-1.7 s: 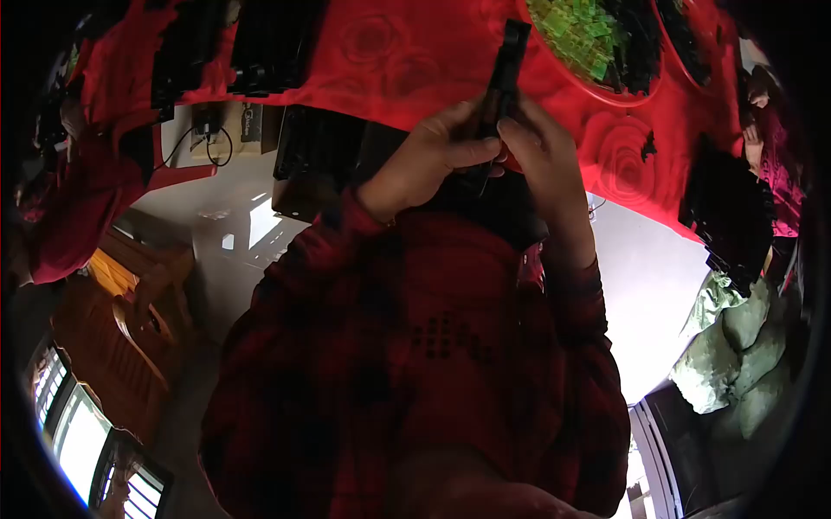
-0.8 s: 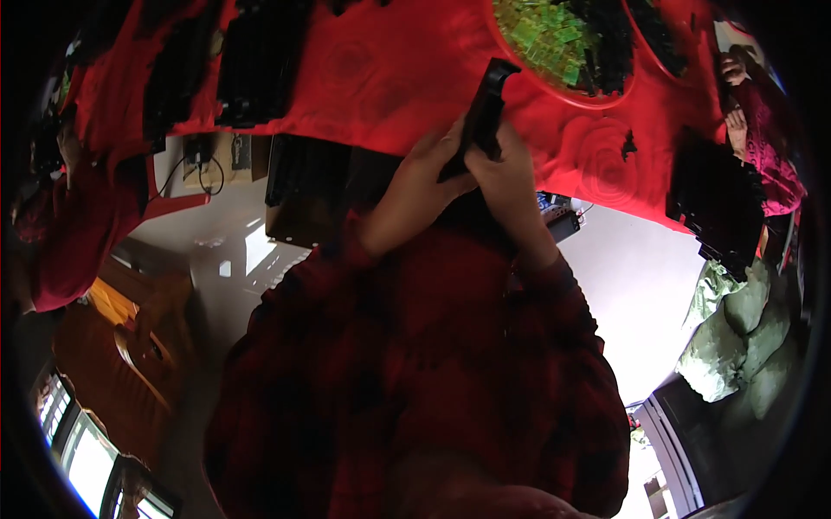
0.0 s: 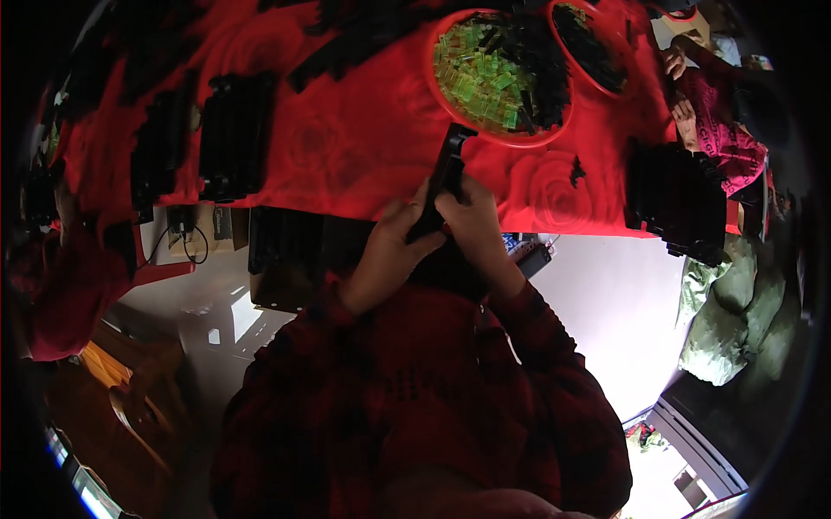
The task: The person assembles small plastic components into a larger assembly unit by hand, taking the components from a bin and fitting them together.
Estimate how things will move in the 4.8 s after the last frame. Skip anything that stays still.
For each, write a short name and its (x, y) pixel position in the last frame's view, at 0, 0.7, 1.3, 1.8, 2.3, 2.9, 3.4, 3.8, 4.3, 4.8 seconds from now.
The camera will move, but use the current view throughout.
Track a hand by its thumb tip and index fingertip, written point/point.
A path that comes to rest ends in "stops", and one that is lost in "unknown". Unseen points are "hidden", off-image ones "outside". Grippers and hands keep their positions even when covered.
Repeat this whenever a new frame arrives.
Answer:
long black plastic housing: (440, 186) (417, 170) (421, 174) (422, 173) (420, 172) (421, 173) (421, 172) (420, 172) (412, 175) (419, 179)
small black plastic strip: hidden hidden hidden (492, 48) (488, 128) (452, 154) (445, 157) (440, 157) (470, 179) (465, 173)
left hand: (439, 242)/(430, 187) (426, 208)/(414, 166) (428, 216)/(416, 171) (428, 216)/(416, 173) (427, 213)/(416, 174) (427, 212)/(415, 173) (426, 212)/(412, 173) (426, 210)/(412, 174) (418, 205)/(409, 179) (412, 205)/(411, 186)
right hand: (438, 192)/(434, 188) (528, 64)/(533, 54) (483, 37)/(500, 32) (504, 35)/(503, 37) (496, 105)/(478, 113) (464, 132)/(455, 135) (457, 142)/(455, 135) (448, 158)/(451, 145) (463, 158)/(462, 148) (463, 179)/(465, 156)

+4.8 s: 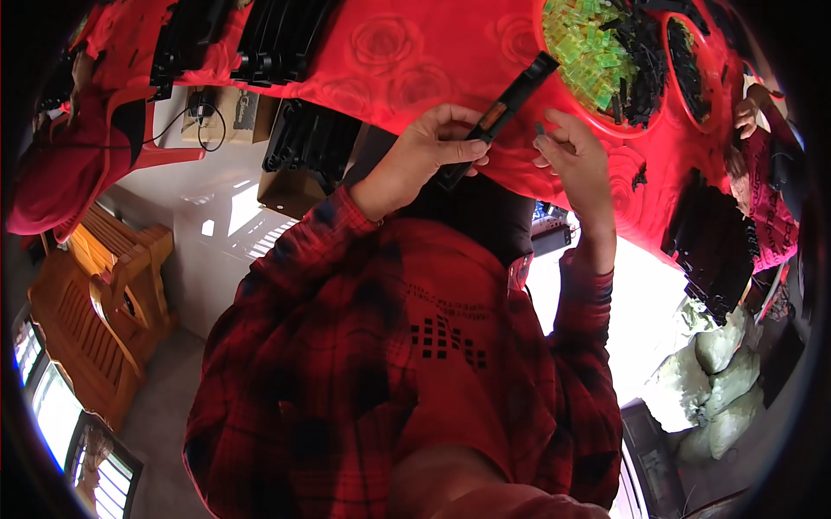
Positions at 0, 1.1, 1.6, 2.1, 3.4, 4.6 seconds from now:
small black plastic strip: (540, 132) (507, 130) (488, 129) hidden hidden hidden
left hand: (481, 144)/(483, 125) (480, 148)/(471, 120) (476, 149)/(471, 123) (474, 146)/(471, 123) (476, 131)/(461, 121) (477, 134)/(455, 124)
right hand: (538, 137)/(544, 115) (519, 132)/(517, 121) (503, 121)/(506, 117) (489, 116)/(499, 112) (496, 117)/(501, 118) (500, 118)/(503, 112)

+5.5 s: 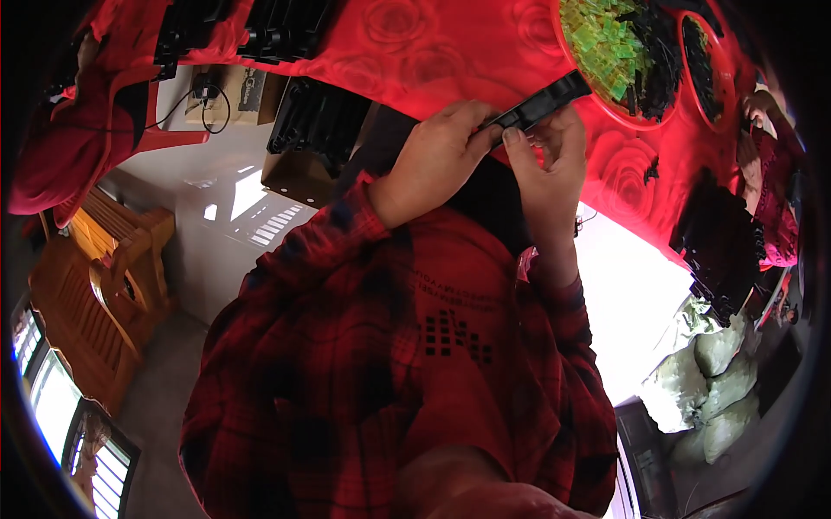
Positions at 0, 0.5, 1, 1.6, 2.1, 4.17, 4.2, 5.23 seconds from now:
long black plastic housing: (514, 121) (513, 149) (507, 194) (498, 206) (485, 204) (510, 193) (511, 193) (508, 161)
left hand: (495, 130)/(493, 115) (500, 156)/(493, 152) (493, 198)/(484, 199) (470, 225)/(493, 202) (459, 219)/(492, 190) (505, 193)/(510, 179) (505, 193)/(508, 179) (502, 137)/(520, 144)
right hand: (508, 132)/(548, 94) (487, 173)/(526, 156) (476, 216)/(516, 204) (500, 217)/(533, 191) (543, 209)/(566, 180) (542, 188)/(561, 160) (540, 189)/(560, 163) (581, 124)/(572, 103)

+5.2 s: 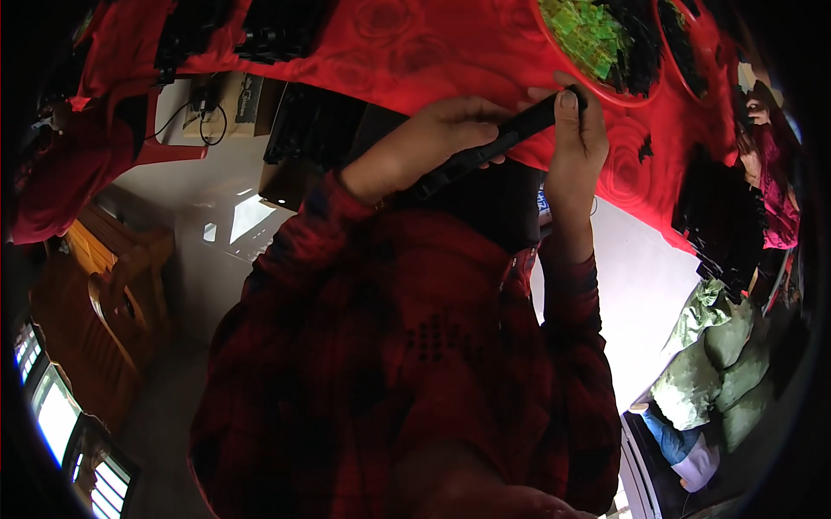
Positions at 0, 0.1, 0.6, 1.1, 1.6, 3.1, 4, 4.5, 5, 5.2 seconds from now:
long black plastic housing: (501, 139) (501, 138) (507, 133) (506, 133) (496, 126) (485, 127) (484, 91) stops
left hand: (492, 114)/(511, 124) (495, 132)/(510, 124) (496, 142)/(504, 128) (498, 133)/(499, 127) (489, 131)/(497, 122) (468, 67)/(498, 120) (488, 105)/(499, 75) (473, 110)/(486, 70) (469, 105)/(488, 75) (461, 107)/(486, 92)
right hand: (568, 94)/(557, 79) (567, 94)/(558, 77) (548, 110)/(559, 83) (539, 115)/(553, 89) (545, 102)/(552, 86) (552, 100)/(549, 83) (576, 27)/(589, 22) (561, 33)/(584, 26) (572, 48)/(577, 34) (537, 87)/(540, 72)

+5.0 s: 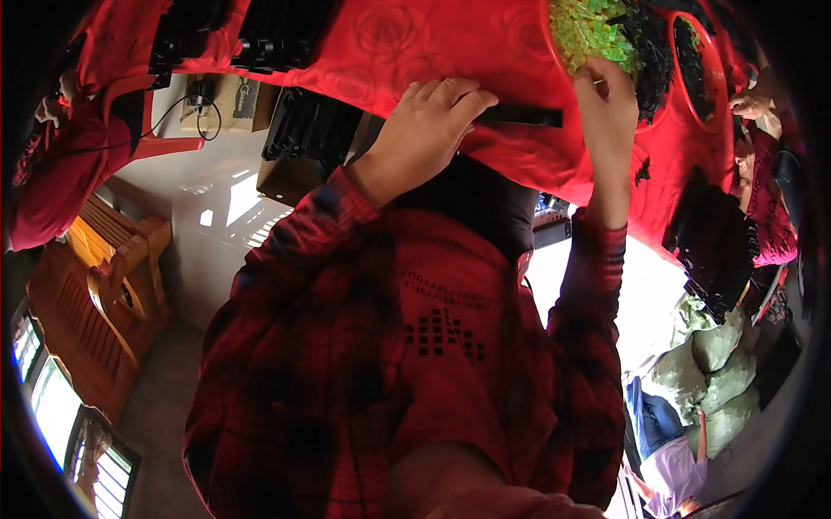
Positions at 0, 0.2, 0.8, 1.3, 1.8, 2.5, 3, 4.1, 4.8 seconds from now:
long black plastic housing: (483, 113) (482, 113) (480, 110) (483, 112) (483, 112) (486, 114) (480, 114) (498, 127) (489, 107)
small translucent green vial: hidden (549, 102) (505, 116) (525, 113) (506, 117) (506, 119) (520, 115) (563, 113) (538, 124)
left hand: (469, 125)/(490, 98) (461, 127)/(487, 114) (458, 125)/(486, 115) (460, 124)/(487, 115) (461, 123)/(486, 114) (466, 128)/(484, 116) (468, 125)/(478, 100) (485, 121)/(522, 117) (474, 115)/(481, 86)
right hand: (580, 72)/(587, 57) (539, 112)/(543, 96) (522, 120)/(521, 105) (538, 109)/(540, 98) (518, 123)/(522, 114) (512, 127)/(517, 115) (524, 122)/(531, 114) (582, 115)/(577, 108) (544, 130)/(555, 122)

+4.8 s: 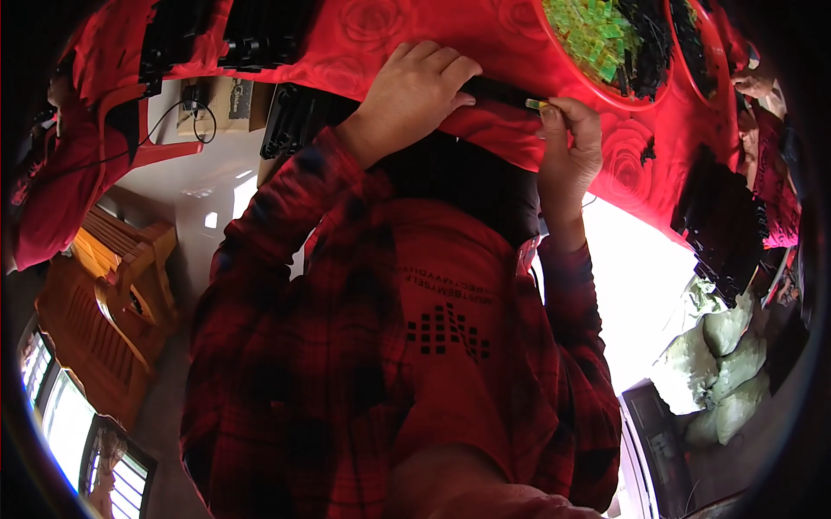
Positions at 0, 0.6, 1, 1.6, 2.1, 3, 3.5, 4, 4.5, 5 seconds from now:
long black plastic housing: (486, 90) (484, 87) (486, 88) (488, 88) (505, 82) (511, 105) (500, 96) (503, 92) (502, 98) outside
small translucent green vial: (538, 105) (518, 96) hidden hidden hidden hidden hidden hidden hidden hidden
left hand: (470, 99)/(476, 69) (472, 98)/(475, 69) (471, 99)/(476, 70) (464, 98)/(473, 72) (492, 109)/(483, 74) (475, 86)/(509, 115) (481, 88)/(493, 110) (482, 100)/(493, 106) (478, 99)/(483, 92) (384, 23)/(343, 9)
right hand: (544, 111)/(555, 102) (521, 98)/(532, 91) (523, 96)/(527, 92) (596, 50)/(599, 43) (582, 80)/(594, 68) (579, 83)/(583, 63) (495, 118)/(525, 76) (490, 123)/(516, 85) (493, 127)/(517, 90) (529, 106)/(536, 76)

